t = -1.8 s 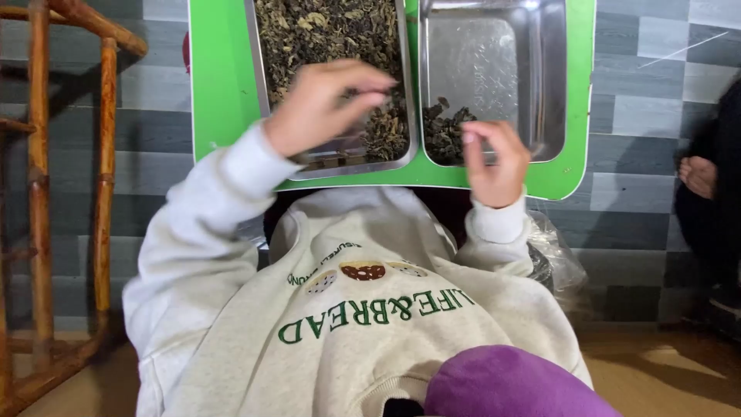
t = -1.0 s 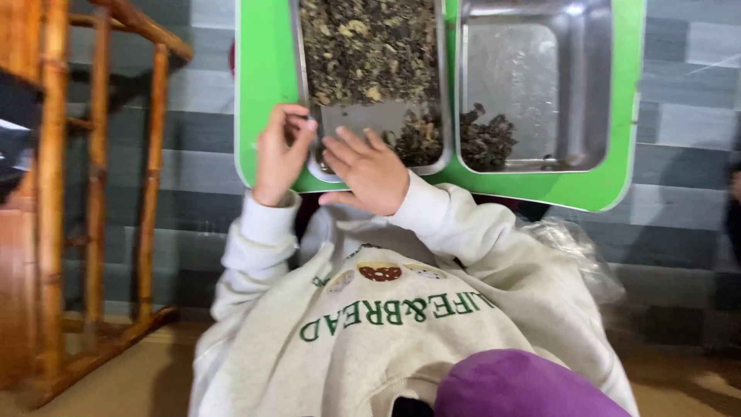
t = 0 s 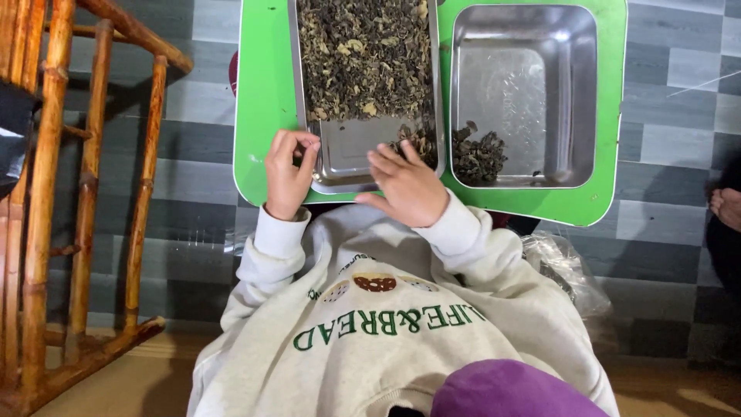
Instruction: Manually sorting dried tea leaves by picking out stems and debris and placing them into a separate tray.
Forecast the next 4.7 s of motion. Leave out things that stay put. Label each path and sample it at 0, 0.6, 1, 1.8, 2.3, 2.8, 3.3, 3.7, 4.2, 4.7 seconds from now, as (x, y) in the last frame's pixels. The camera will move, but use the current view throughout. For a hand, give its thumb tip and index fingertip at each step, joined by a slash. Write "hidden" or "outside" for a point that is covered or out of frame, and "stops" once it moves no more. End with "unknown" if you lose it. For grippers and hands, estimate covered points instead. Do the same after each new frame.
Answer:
pinch of dried tea leaves: hidden hidden hidden (332, 49) (316, 69) (354, 141) (348, 142) stops
left hand: (317, 144)/(316, 141) (345, 112)/(338, 98) (350, 84)/(349, 51) (338, 57)/(351, 51) (335, 74)/(341, 69) (351, 149)/(356, 138) (338, 152)/(346, 132) (324, 134)/(328, 139) (331, 153)/(327, 146) (334, 156)/(338, 144)
right hand: (355, 199)/(372, 173) (368, 203)/(375, 160) (370, 209)/(367, 168) (359, 196)/(380, 146) (364, 204)/(374, 156) (373, 196)/(384, 156) (368, 166)/(373, 143) (370, 151)/(373, 151) (423, 138)/(417, 130) (429, 138)/(416, 141)

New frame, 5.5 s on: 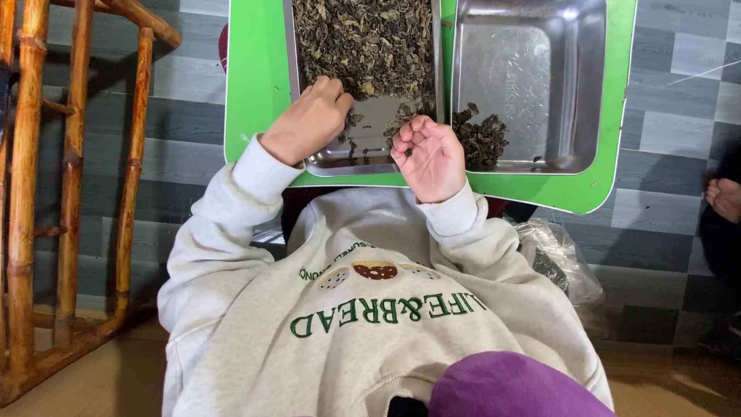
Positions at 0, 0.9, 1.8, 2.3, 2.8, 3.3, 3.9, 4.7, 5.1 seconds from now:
left hand: (335, 108)/(339, 108) (368, 210)/(374, 205) (346, 158)/(357, 142) (349, 152)/(347, 145) (309, 124)/(309, 117) (322, 129)/(321, 122) (351, 169)/(350, 163) (332, 157)/(321, 161) (330, 150)/(330, 129)
right hand: (425, 125)/(417, 130) (359, 162)/(339, 169) (531, 118)/(517, 113) (372, 154)/(373, 150) (363, 143)/(363, 145) (369, 130)/(367, 128) (362, 153)/(358, 148) (581, 171)/(542, 184) (460, 134)/(458, 125)

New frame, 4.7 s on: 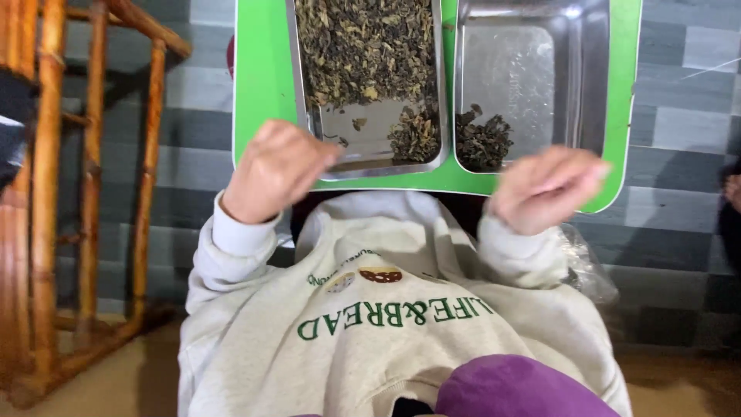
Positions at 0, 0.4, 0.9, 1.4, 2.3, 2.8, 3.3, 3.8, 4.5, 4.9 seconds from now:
left hand: (336, 160)/(326, 165) (335, 154)/(336, 133) (350, 136)/(349, 126) (341, 125)/(341, 119) (312, 145)/(315, 116) (310, 142)/(311, 120) unknown
right hand: (588, 170)/(548, 184) (464, 135)/(462, 126) (462, 156)/(454, 152) (424, 168)/(419, 158) (313, 200)/(324, 139) (348, 184)/(373, 136) (368, 208)/(375, 168) (382, 193)/(386, 181) stops

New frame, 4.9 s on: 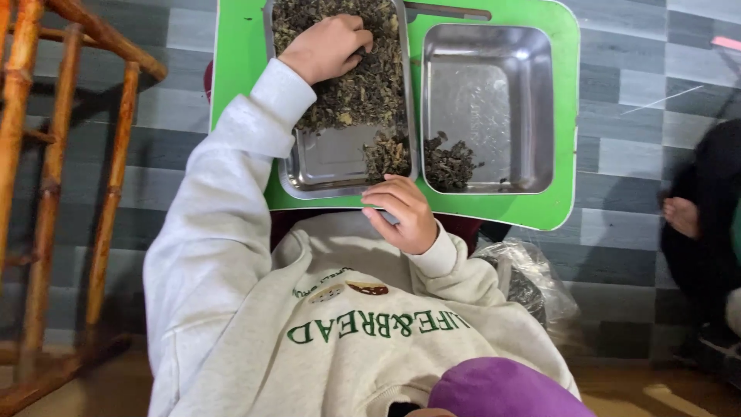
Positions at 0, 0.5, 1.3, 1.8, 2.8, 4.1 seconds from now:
pinch of dried tea leaves: hidden (317, 79) (322, 155) (321, 159) (318, 159) hidden
left hand: (355, 52)/(366, 46) (345, 97)/(348, 93) (313, 162)/(327, 143) (307, 166)/(316, 152) (319, 168)/(327, 152) (289, 156)/(290, 153)
right hand: (363, 209)/(363, 204) (366, 205)/(367, 201) (340, 169)/(338, 156) (339, 158)/(340, 151) (495, 147)/(488, 136) (326, 159)/(332, 159)

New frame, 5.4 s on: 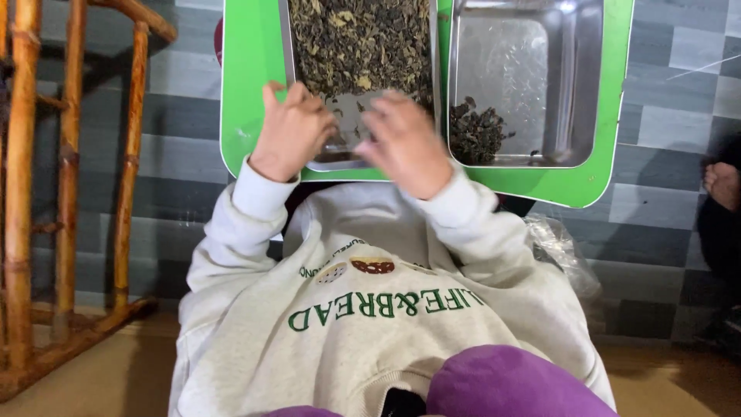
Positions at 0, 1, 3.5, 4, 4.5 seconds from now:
left hand: (332, 128)/(326, 124) (301, 131)/(304, 126) unknown
right hand: (358, 140)/(366, 116) (334, 187)/(349, 145) (360, 178)/(366, 153) (365, 171)/(371, 150) (370, 174)/(373, 150)

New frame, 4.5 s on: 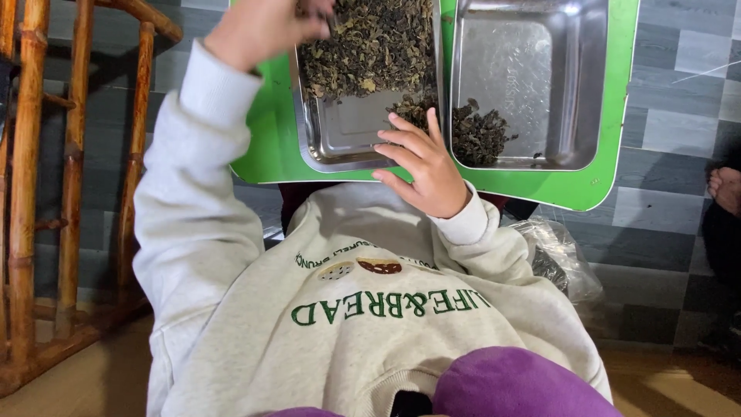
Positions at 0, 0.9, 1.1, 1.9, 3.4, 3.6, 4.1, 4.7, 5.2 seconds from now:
small clump of dark tea leaves: (328, 20) (351, 128) (351, 128) (368, 114) (369, 127) (392, 126) hidden hidden hidden
left hand: (329, 50)/(331, 20) (340, 131)/(351, 119) (343, 131)/(351, 116) (348, 112)/(357, 98) (359, 124)/(355, 123) (329, 115)/(329, 111) (353, 141)/(356, 119) (327, 131)/(323, 127) (336, 140)/(334, 132)
right hand: (372, 173)/(376, 149) (360, 136)/(364, 125) (361, 132)/(365, 125) (393, 106)/(367, 105) (390, 107)/(365, 104) (419, 129)/(406, 123) (492, 117)/(484, 107) (367, 132)/(368, 137) (401, 140)/(401, 134)

